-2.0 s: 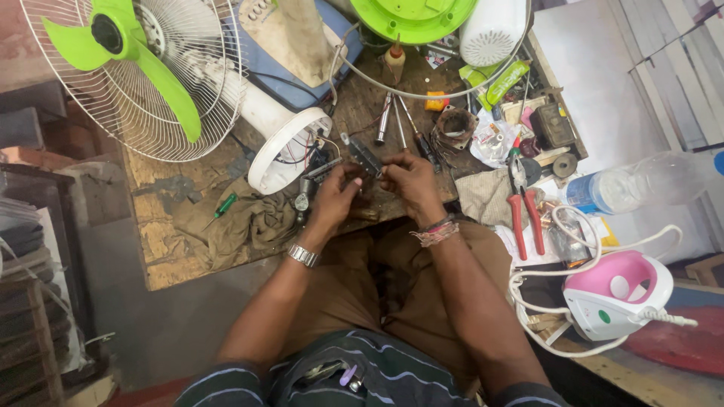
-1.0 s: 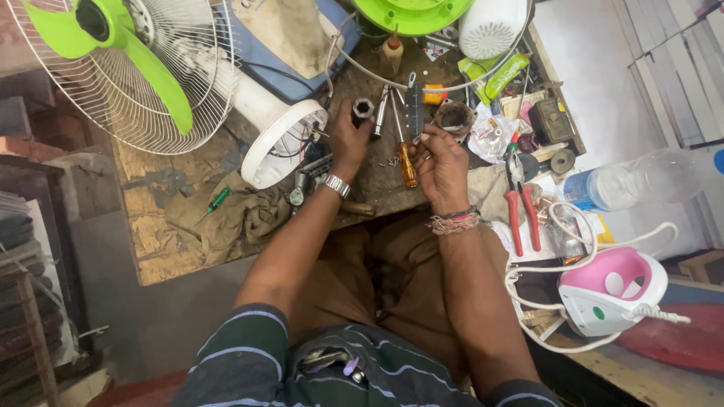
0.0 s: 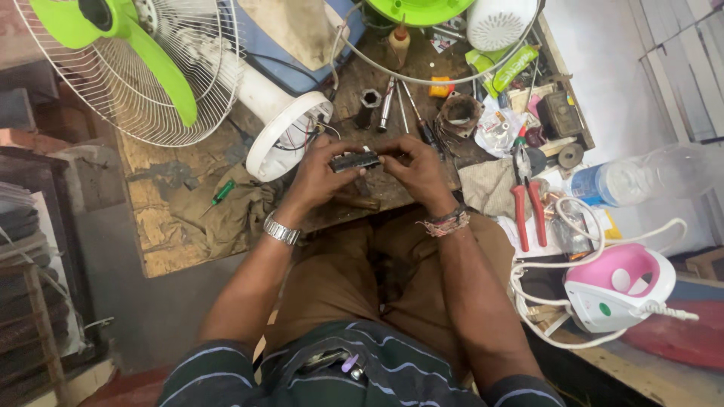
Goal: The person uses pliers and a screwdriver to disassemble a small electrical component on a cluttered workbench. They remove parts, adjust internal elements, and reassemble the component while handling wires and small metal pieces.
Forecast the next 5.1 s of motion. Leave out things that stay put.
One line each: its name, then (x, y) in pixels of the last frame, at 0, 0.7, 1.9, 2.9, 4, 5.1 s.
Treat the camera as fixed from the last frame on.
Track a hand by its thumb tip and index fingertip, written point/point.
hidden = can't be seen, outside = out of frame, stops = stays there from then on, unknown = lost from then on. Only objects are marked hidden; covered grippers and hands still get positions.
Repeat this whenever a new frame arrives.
black push-button switch block: (354, 162) (349, 158) (332, 171) (322, 181) (347, 184) (343, 171)
rusty square metal housing with round hole: (458, 115) (458, 115) (455, 115) (458, 103) (374, 154) (380, 150)
left hand: (359, 173)/(357, 150) (353, 164)/(353, 148) (349, 179)/(335, 161) (338, 186)/(327, 172) (363, 174)/(351, 175) (347, 162)/(346, 158)
right hand: (383, 161)/(381, 151) (379, 160)/(376, 148) (456, 136)/(468, 86) (442, 118)/(491, 57) (388, 175)/(378, 144) (371, 180)/(367, 169)

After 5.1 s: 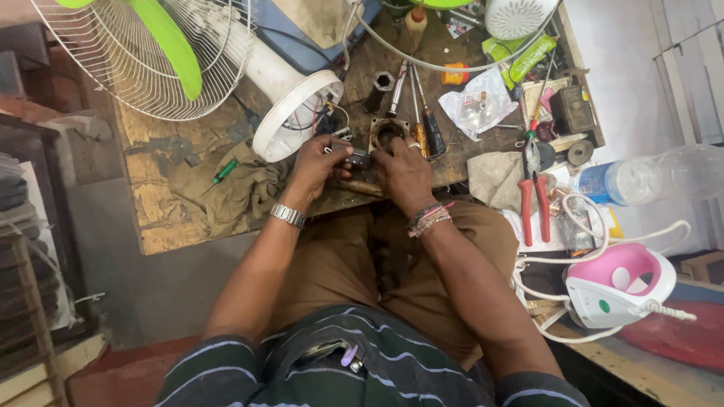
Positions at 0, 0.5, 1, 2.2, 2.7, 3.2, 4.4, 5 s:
red-handled pliers: (533, 190) (533, 190) (533, 190) (535, 188) (597, 152) (508, 179) (394, 172) (393, 168)
left hand: (354, 146)/(352, 142) (358, 140)/(354, 133) (361, 149)/(345, 132) (359, 157)/(345, 142) (361, 153)/(348, 141) (362, 154)/(350, 141) stops
right hand: (376, 166)/(373, 154) (381, 165)/(378, 156) (378, 161)/(376, 150) (523, 224)/(544, 203) (583, 198)/(593, 178) (483, 217)/(476, 194) (405, 197)/(408, 162) (405, 197)/(409, 161)

